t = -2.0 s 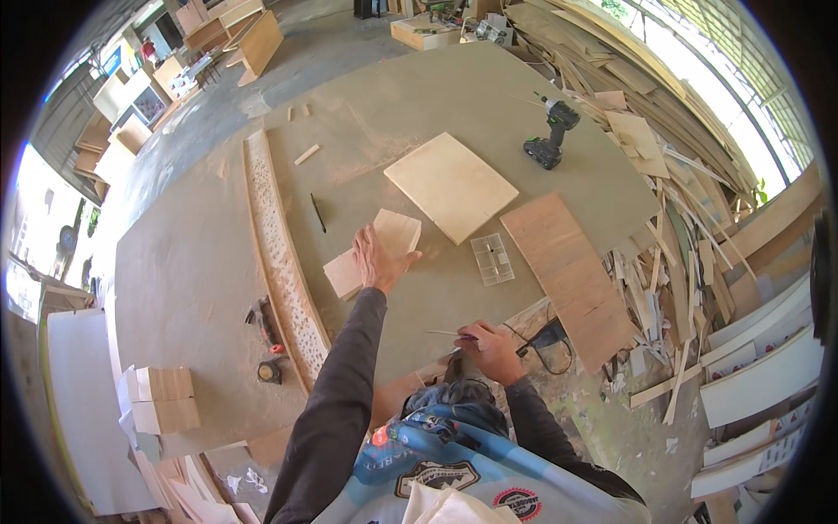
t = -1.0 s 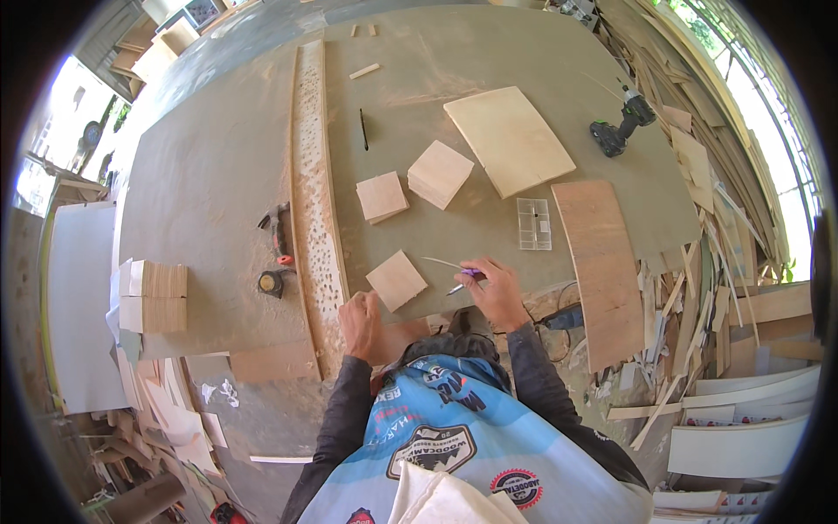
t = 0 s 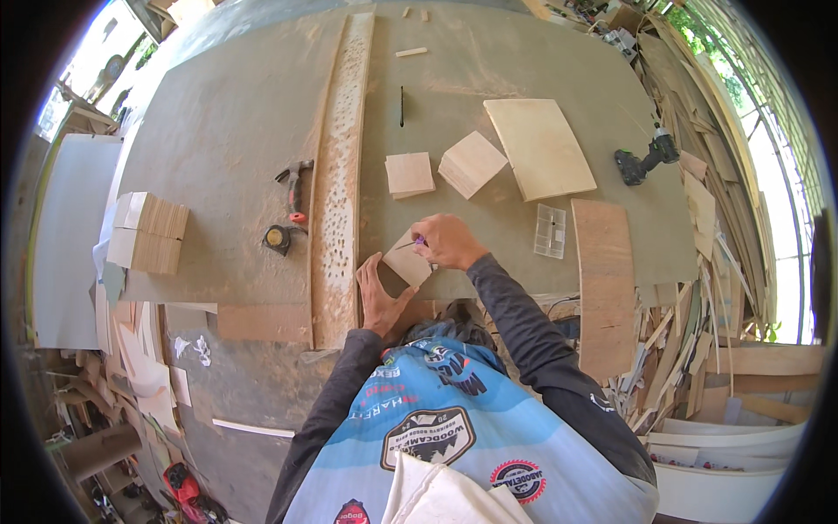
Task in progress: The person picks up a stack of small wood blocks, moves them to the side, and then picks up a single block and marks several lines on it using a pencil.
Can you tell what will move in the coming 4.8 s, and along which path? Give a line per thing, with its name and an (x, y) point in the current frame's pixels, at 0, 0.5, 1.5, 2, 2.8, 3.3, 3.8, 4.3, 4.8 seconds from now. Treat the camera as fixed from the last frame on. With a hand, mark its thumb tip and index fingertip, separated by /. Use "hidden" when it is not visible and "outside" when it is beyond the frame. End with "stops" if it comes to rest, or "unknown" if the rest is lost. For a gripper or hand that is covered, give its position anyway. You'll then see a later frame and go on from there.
purple-handled screwdriver: (414, 242) (402, 249) (394, 251) (389, 252) hidden hidden hidden (400, 257) (402, 260)
white marking pencil: (429, 270) (422, 271) hidden hidden (386, 238) (384, 240) (387, 240) hidden hidden
left hand: (411, 288)/(381, 254) (397, 277)/(376, 252) stops
right hand: (416, 249)/(420, 240) (405, 256)/(407, 247) (400, 255)/(403, 248) (397, 249)/(399, 248) (387, 223)/(392, 226) (385, 222)/(390, 225) (395, 227)/(394, 225) (404, 268)/(408, 255) (404, 270)/(409, 259)

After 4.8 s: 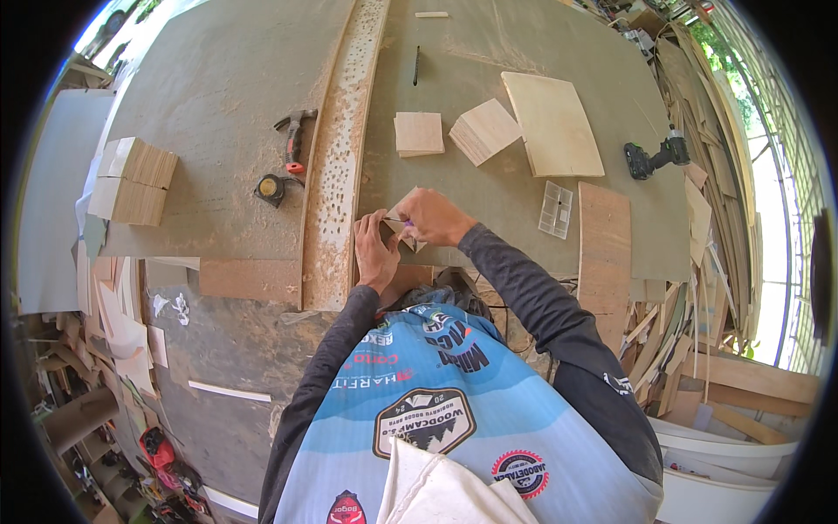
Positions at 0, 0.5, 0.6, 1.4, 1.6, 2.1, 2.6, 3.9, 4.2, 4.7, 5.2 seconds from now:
small square plywood block: (410, 231) (410, 231) (410, 231) (413, 227) (415, 224) (417, 224) (417, 225) (416, 225) (414, 225) (420, 219) (414, 134)
purple-handled screwdriver: (402, 221) (402, 219) (402, 218) (396, 212) hidden hidden hidden hidden hidden hidden (508, 254)
white marking pencil: hidden hidden hidden (422, 232) (394, 208) (385, 202) (388, 207) (388, 204) (380, 205) (469, 193) (491, 266)
right hand: (403, 233)/(409, 221) (404, 232)/(410, 220) (405, 231)/(410, 220) (413, 216)/(416, 209) (411, 201)/(411, 196) (390, 188)/(395, 187) (399, 199)/(400, 194) (396, 192)/(398, 190) (383, 188)/(384, 186) (487, 202)/(491, 193) (505, 262)/(514, 257)

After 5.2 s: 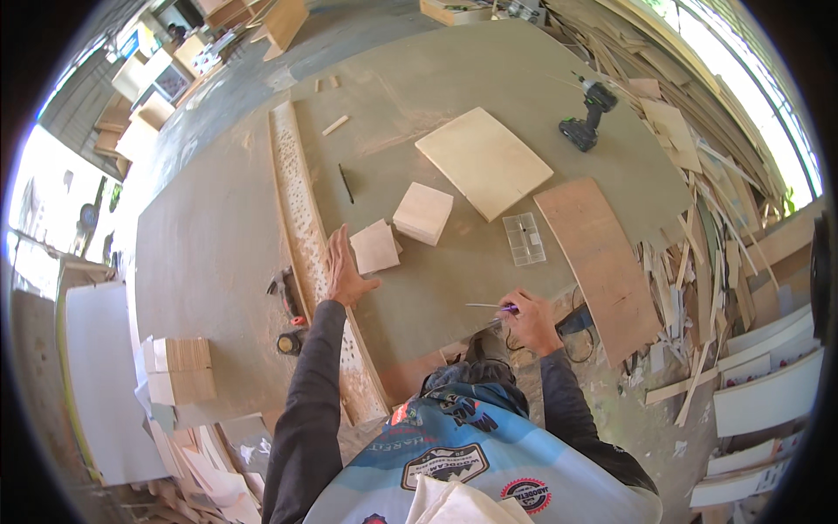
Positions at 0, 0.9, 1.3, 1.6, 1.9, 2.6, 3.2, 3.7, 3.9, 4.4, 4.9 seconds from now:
small square plywood block: (424, 210) (427, 269) (421, 326) (418, 330) (420, 330) (421, 330) (418, 329) (417, 328) (417, 328) (421, 329) (423, 323)
purple-handled screwdriver: (498, 307) (496, 305) (440, 307) (405, 315) (399, 317) (398, 320) (402, 328) (404, 330) (405, 329) hidden hidden
white marking pencil: (488, 325) (487, 323) (452, 328) (432, 332) hidden hidden hidden hidden hidden (398, 321) (392, 307)
left hand: (379, 280)/(345, 229) (431, 299)/(392, 259) (429, 356)/(387, 321) (417, 346)/(380, 321) (410, 340)/(377, 317) stops
right hand: (499, 314)/(504, 306) (492, 314)/(498, 306) (444, 315)/(447, 305) (412, 320)/(414, 311) (407, 319)/(408, 310) (405, 318)/(407, 310) (405, 337)/(407, 326) (405, 339)/(407, 328) (405, 338)/(407, 328) (404, 317)/(404, 313) (396, 295)/(396, 294)

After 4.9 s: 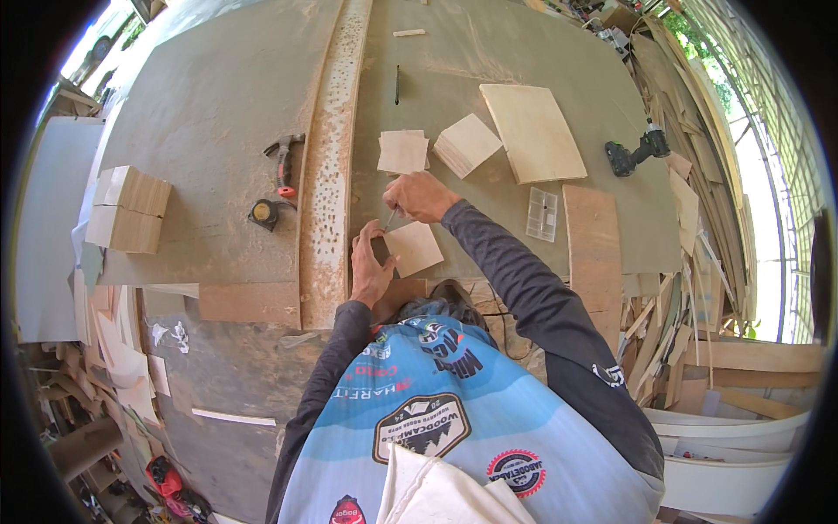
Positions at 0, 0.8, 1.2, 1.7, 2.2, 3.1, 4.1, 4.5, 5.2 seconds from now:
white marking pencil: (390, 217) (391, 217) (412, 255) hidden hidden hidden (391, 219) (418, 251) (405, 239)
right hand: (400, 208)/(401, 206) (400, 211)/(400, 206) (398, 240)/(406, 229) (393, 254)/(401, 246) (393, 257)/(402, 247) (404, 246)/(409, 235) (405, 210)/(401, 204) (401, 237)/(405, 223) (393, 257)/(402, 247)

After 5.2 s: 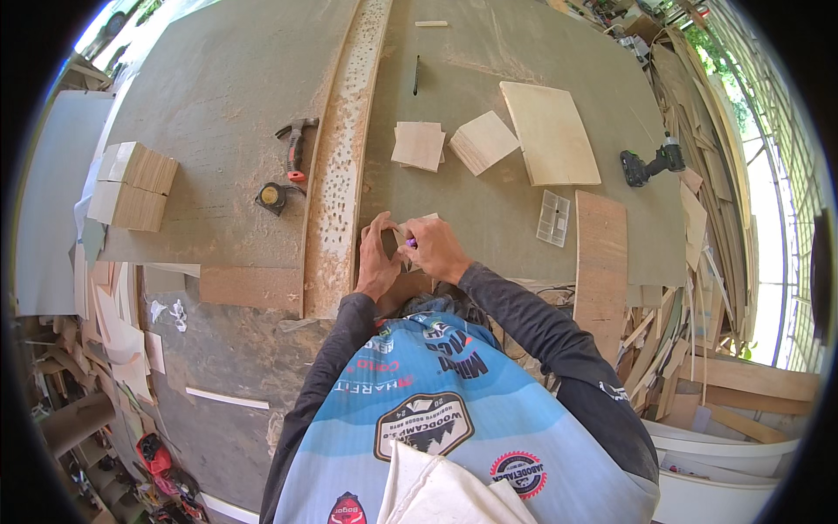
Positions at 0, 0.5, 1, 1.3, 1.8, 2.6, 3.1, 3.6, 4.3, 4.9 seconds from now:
small square plywood block: (418, 242) (421, 245) (422, 243) (422, 242) (421, 153) (417, 145) stops
small square plywood block: (486, 140) (486, 140) (486, 140) (486, 140) (486, 140) (487, 147) (422, 237) (414, 243) stops
purple-handled screwdriver: (407, 238) hidden hidden hidden (504, 248) (518, 275) (446, 227) (410, 224) stops
white marking pencil: (414, 233) (406, 224) (405, 210) (420, 206) (504, 270) (499, 288) hidden hidden hidden hidden
left hand: (399, 253)/(389, 213) (401, 252)/(388, 214) (402, 252)/(387, 213) (414, 264)/(395, 214) (412, 188)/(399, 120) (474, 183)/(461, 130) (413, 269)/(390, 222) (396, 248)/(381, 215) stops
right hand: (402, 250)/(411, 241) (419, 233)/(419, 221) (418, 207)/(413, 198) (437, 206)/(434, 198) (501, 255)/(509, 249) (514, 283)/(521, 276) (451, 236)/(454, 221) (418, 231)/(416, 219) stops

